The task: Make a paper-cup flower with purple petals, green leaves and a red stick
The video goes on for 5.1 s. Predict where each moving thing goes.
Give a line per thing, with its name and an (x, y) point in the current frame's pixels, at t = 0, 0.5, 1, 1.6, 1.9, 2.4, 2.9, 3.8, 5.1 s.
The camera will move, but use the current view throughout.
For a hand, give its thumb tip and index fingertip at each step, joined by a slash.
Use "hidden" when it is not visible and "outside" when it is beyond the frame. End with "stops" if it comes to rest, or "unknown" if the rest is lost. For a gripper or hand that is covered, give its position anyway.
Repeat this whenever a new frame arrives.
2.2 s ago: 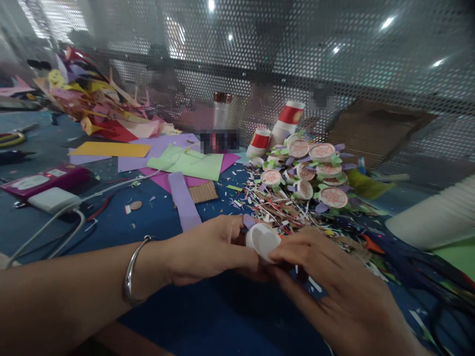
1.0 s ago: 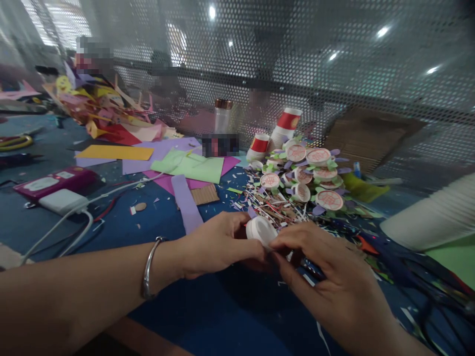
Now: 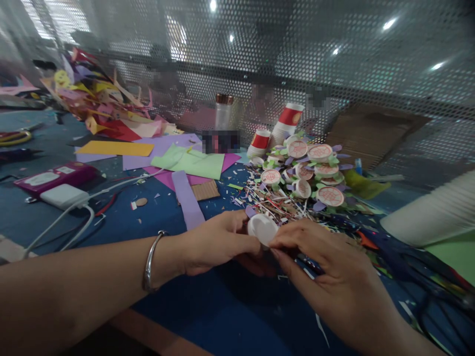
white paper cup base with purple paper tabs: (263, 229) (263, 230) (265, 225) (264, 223) (266, 221) (264, 216) (262, 220) (260, 232) (262, 231)
left hand: (270, 260)/(280, 254) (270, 264)/(278, 253) (272, 252)/(276, 228) (267, 242)/(268, 232) (272, 234)/(270, 227) (275, 227)/(272, 221) (283, 232)/(273, 226) (286, 238)/(267, 228) (281, 239)/(271, 228)
right hand: (281, 246)/(274, 251) (282, 248)/(272, 253) (279, 244)/(270, 247) (280, 247)/(267, 247) (287, 242)/(274, 237) (284, 232)/(283, 240) (282, 233)/(280, 242) (282, 237)/(282, 247) (281, 237)/(279, 240)

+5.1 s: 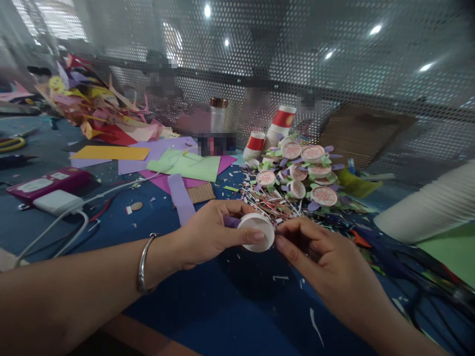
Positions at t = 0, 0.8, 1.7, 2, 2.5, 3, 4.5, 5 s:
white paper cup base with purple paper tabs: (256, 232) (256, 225) (258, 234) (257, 235) (260, 245) (260, 226) (264, 226) (256, 230)
left hand: (273, 240)/(264, 229) (266, 234)/(260, 223) (272, 245)/(263, 235) (270, 247)/(264, 244) (265, 242)/(263, 243) (270, 256)/(268, 214) (266, 214)/(274, 220) (271, 247)/(264, 212)
right hand: (274, 238)/(273, 241) (281, 231)/(280, 238) (276, 234)/(271, 238) (273, 241)/(270, 240) (273, 239)/(272, 244) (279, 223)/(273, 235) (279, 242)/(277, 227) (272, 247)/(274, 225)

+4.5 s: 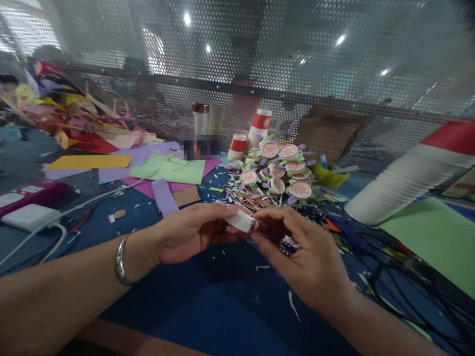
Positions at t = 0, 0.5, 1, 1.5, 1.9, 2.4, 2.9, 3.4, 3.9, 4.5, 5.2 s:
white paper cup base with purple paper tabs: (241, 221) (235, 225) (232, 232) (231, 234) (230, 233) (230, 234) (227, 232) (224, 232) (226, 236) (238, 223) (241, 235)
left hand: (241, 209)/(250, 214) (246, 238)/(241, 208) (243, 239)/(228, 218) (247, 255)/(243, 230) (246, 251)/(244, 231) (245, 249)/(244, 233) (245, 242)/(240, 230) (240, 243)/(237, 231) (245, 246)/(239, 237) (245, 274)/(247, 204) (241, 263)/(247, 217)
right hand: (255, 234)/(253, 220) (250, 239)/(250, 219) (251, 242)/(246, 230) (248, 250)/(247, 243) (249, 245)/(247, 241) (253, 246)/(248, 243) (251, 237)/(244, 232) (250, 234)/(249, 241) (251, 233)/(252, 242) (260, 219)/(262, 232) (251, 228)/(254, 239)

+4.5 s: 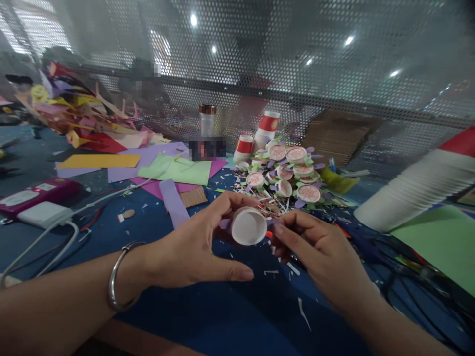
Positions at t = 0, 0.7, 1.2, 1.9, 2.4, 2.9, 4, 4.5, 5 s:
white paper cup base with purple paper tabs: (249, 226) (251, 238) (247, 233) (246, 225) (247, 230) (244, 241) (243, 260) stops
left hand: (258, 280)/(259, 208) (253, 268)/(258, 221) (254, 264)/(253, 220) (251, 256)/(253, 212) (251, 261)/(254, 215) (250, 274)/(254, 230) (219, 187)/(220, 187) (216, 212)/(218, 213) (182, 184)/(191, 176)
right hand: (271, 223)/(272, 236) (262, 232)/(264, 243) (259, 233)/(262, 245) (277, 216)/(278, 230) (272, 224)/(278, 244) (306, 203)/(305, 227) (316, 193)/(314, 204) (301, 201)/(300, 208) (289, 211)/(289, 216)

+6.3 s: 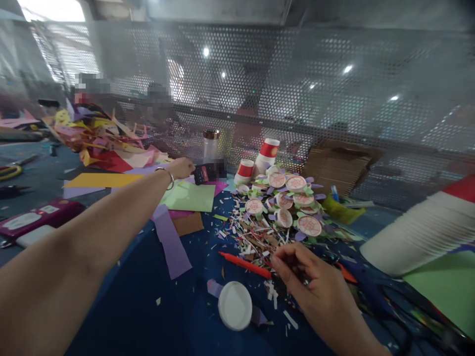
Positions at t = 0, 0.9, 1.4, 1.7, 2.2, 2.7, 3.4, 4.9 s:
light green paper sheet: (188, 196) (188, 196) (188, 196) (188, 196) (188, 196) (198, 197) hidden outside
right hand: (273, 257)/(274, 266) (267, 262)/(268, 271) (269, 262)/(269, 272) (269, 264)/(269, 274) (270, 265)/(269, 275) (271, 264)/(273, 273) (300, 316)/(296, 313) outside

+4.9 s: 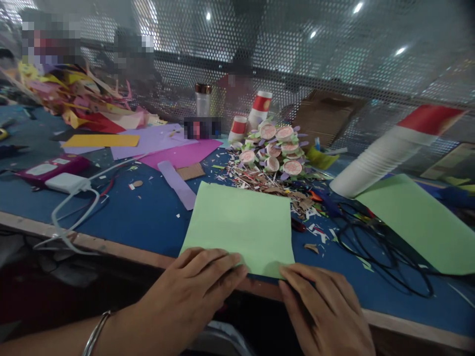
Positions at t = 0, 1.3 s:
left hand: (228, 298)/(248, 272) (194, 260)/(202, 267)
right hand: (287, 289)/(280, 271) (301, 255)/(296, 244)

